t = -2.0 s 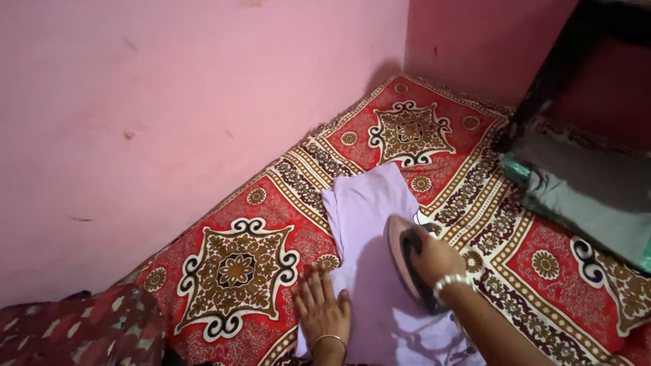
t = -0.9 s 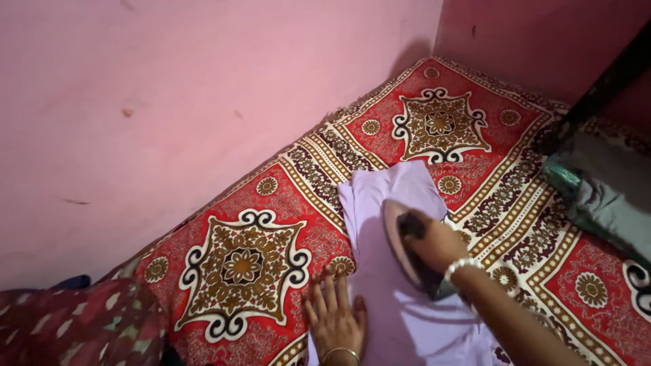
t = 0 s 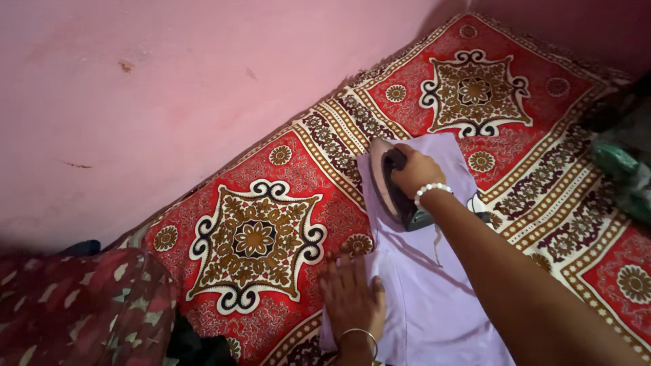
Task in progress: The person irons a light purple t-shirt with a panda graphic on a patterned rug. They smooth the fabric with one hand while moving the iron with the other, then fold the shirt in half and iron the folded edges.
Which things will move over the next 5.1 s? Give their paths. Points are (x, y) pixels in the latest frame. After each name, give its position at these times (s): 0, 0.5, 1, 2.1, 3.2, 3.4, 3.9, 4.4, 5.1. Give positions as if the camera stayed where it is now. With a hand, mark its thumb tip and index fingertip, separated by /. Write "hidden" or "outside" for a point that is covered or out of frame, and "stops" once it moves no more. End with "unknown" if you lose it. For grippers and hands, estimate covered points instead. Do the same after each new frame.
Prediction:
light purple panda t-shirt: (417, 259) (417, 259) (417, 259) (435, 254) (430, 269) (424, 267) (437, 285) (441, 268) (436, 281)
pink and black clothes iron: (397, 185) (479, 284) (601, 283) stops
left hand: (375, 278)/(352, 251) (366, 272)/(356, 261) (355, 202)/(350, 209) (360, 161)/(357, 163) (363, 306)/(334, 278) (346, 285)/(339, 280) (359, 297)/(341, 265) (423, 334)/(399, 284) (373, 347)/(374, 343)
right hand: (396, 174)/(396, 149) (483, 281)/(486, 245) (434, 285)/(425, 257) (380, 324)/(377, 318) (485, 327)/(516, 290) (506, 322)/(521, 317) (511, 324)/(529, 291) (445, 338)/(458, 295) outside/(443, 364)

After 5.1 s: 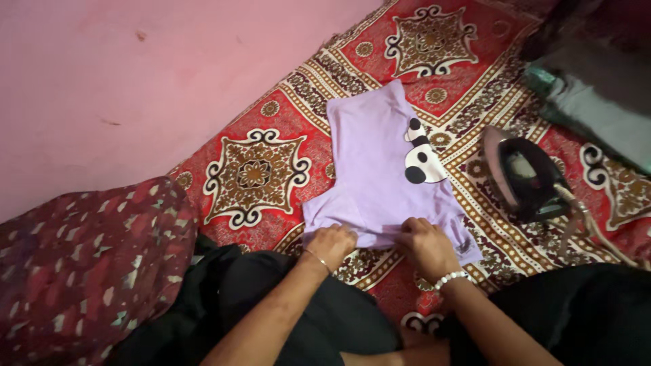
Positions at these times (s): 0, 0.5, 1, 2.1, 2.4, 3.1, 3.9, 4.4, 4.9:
light purple panda t-shirt: (384, 175) (378, 174) (386, 175) (382, 168) (388, 171) (374, 164) (373, 171) (366, 163) (367, 144)
left hand: (346, 241)/(348, 239) (341, 237)/(341, 234) (341, 233)/(339, 232) (328, 194)/(329, 185) (330, 185)/(315, 167) (334, 197)/(326, 190) (301, 208)/(298, 213) (296, 216)/(287, 198) (319, 210)/(316, 184)
right hand: (399, 246)/(394, 237) (408, 247)/(400, 233) (432, 252)/(426, 243) (398, 240)/(403, 208) (347, 183)/(351, 178) (429, 163)/(410, 162) (344, 249)/(338, 216) (436, 228)/(431, 213) (465, 171)/(460, 155)

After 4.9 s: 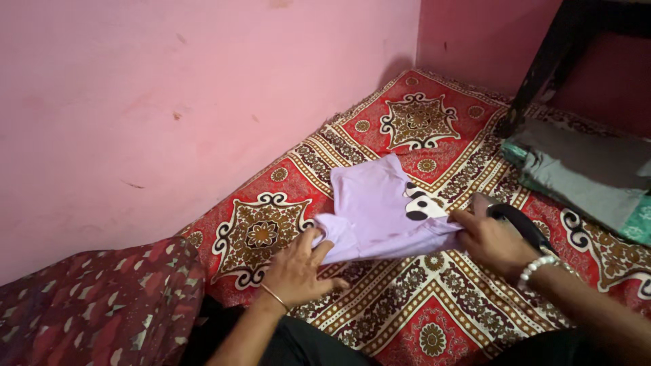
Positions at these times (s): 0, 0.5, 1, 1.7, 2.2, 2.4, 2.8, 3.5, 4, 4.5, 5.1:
light purple panda t-shirt: (378, 213) (427, 247) (395, 61) (386, 255) (377, 247) stops
pink and black clothes iron: (509, 222) (509, 222) (509, 222) (509, 222) (476, 243) (422, 238) (420, 241) (381, 273) (374, 295) (360, 306) (342, 304)
left hand: (329, 271)/(327, 247) (263, 234)/(280, 217) (276, 54)/(274, 36) (328, 309)/(318, 291) (395, 315)/(386, 275) (389, 299)/(369, 259) (386, 304)/(346, 263) (352, 277)/(344, 254) (325, 287)/(325, 267) (317, 275)/(311, 272) (314, 273)/(304, 269)
right hand: (458, 239)/(453, 224) (555, 243)/(544, 239) (511, 17)/(507, 1) (469, 292)/(450, 279) (478, 239)/(486, 217) (431, 239)/(434, 213) (426, 232)/(433, 214) (382, 267)/(389, 247) (379, 305)/(372, 283) (374, 313)/(360, 292) (352, 320)/(336, 300)

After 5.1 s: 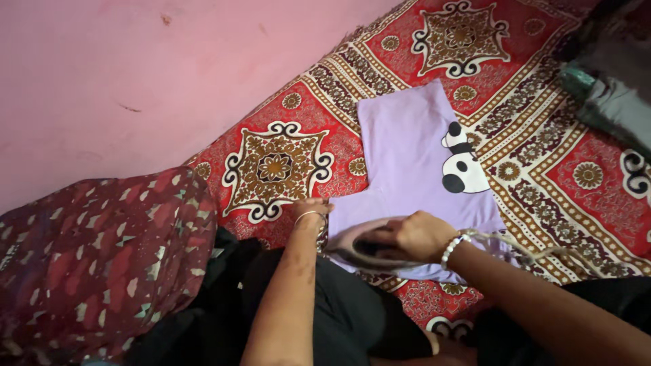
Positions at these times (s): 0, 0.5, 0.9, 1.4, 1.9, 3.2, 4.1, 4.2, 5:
pink and black clothes iron: (376, 246) (385, 252) (441, 214) (432, 208) (457, 210) (403, 179) (389, 194) (380, 166) (388, 162)
left hand: (333, 206)/(323, 202) (329, 202)/(325, 200) (328, 198)/(323, 195) (397, 229)/(392, 199) (396, 221)/(389, 193) (380, 201)/(369, 176) (365, 197)/(354, 178) (365, 202)/(354, 179) (363, 195)/(351, 177)
right hand: (379, 257)/(362, 236) (389, 268)/(370, 244) (444, 215)/(451, 186) (427, 198)/(433, 179) (461, 199)/(465, 180) (407, 166)/(403, 148) (391, 188)/(388, 166) (383, 156)/(381, 137) (388, 155)/(385, 135)

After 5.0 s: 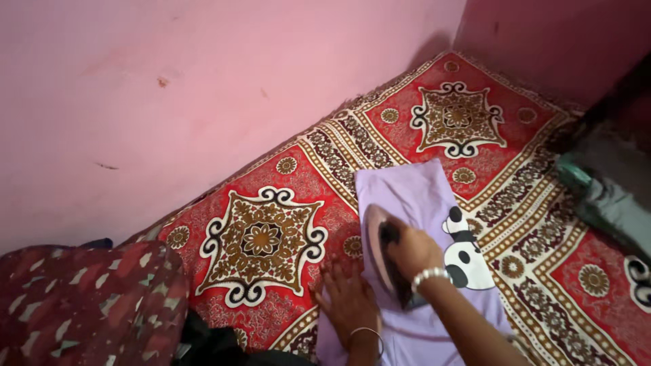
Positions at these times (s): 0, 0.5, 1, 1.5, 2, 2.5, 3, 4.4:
pink and black clothes iron: (392, 254) (480, 340) (463, 274) (446, 237) (475, 300) outside (457, 264) (420, 227)
left hand: (361, 285)/(348, 262) (369, 291)/(355, 267) (405, 271)/(385, 240) (404, 258)/(385, 229) (400, 271)/(387, 241) (396, 302)/(388, 269) (399, 297)/(376, 263) (407, 298)/(371, 267)
right hand: (392, 246)/(388, 222) (467, 327)/(470, 293) (450, 257)/(456, 236) (435, 222)/(439, 204) (461, 290)/(457, 262) (500, 354)/(478, 313) (447, 265)/(461, 247) (407, 231)/(426, 214)

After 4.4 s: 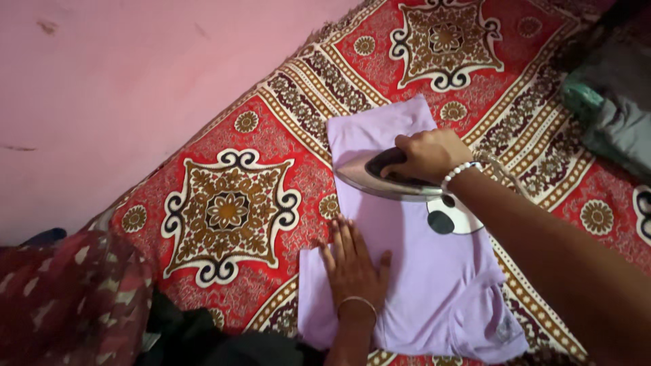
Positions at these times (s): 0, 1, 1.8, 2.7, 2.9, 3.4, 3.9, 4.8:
light purple panda t-shirt: (405, 236) (405, 236) (405, 236) (395, 211) (389, 212) (400, 233) stops
pink and black clothes iron: (395, 173) (445, 144) (409, 147) (515, 117) (515, 117) (515, 117) (521, 110) (486, 204)
left hand: (387, 249)/(346, 221) (397, 205)/(362, 172) (336, 169)/(319, 147) (347, 129)/(332, 127) (331, 133)/(324, 138) (382, 174)/(361, 145) (387, 187)/(359, 158) (375, 243)/(348, 216)
right hand: (385, 177)/(407, 155) (435, 144)/(456, 130) (412, 158)/(423, 137) (426, 132)/(441, 127) (429, 106)/(431, 102) (408, 170)/(422, 135) (509, 104)/(530, 73) (487, 205)/(503, 187)

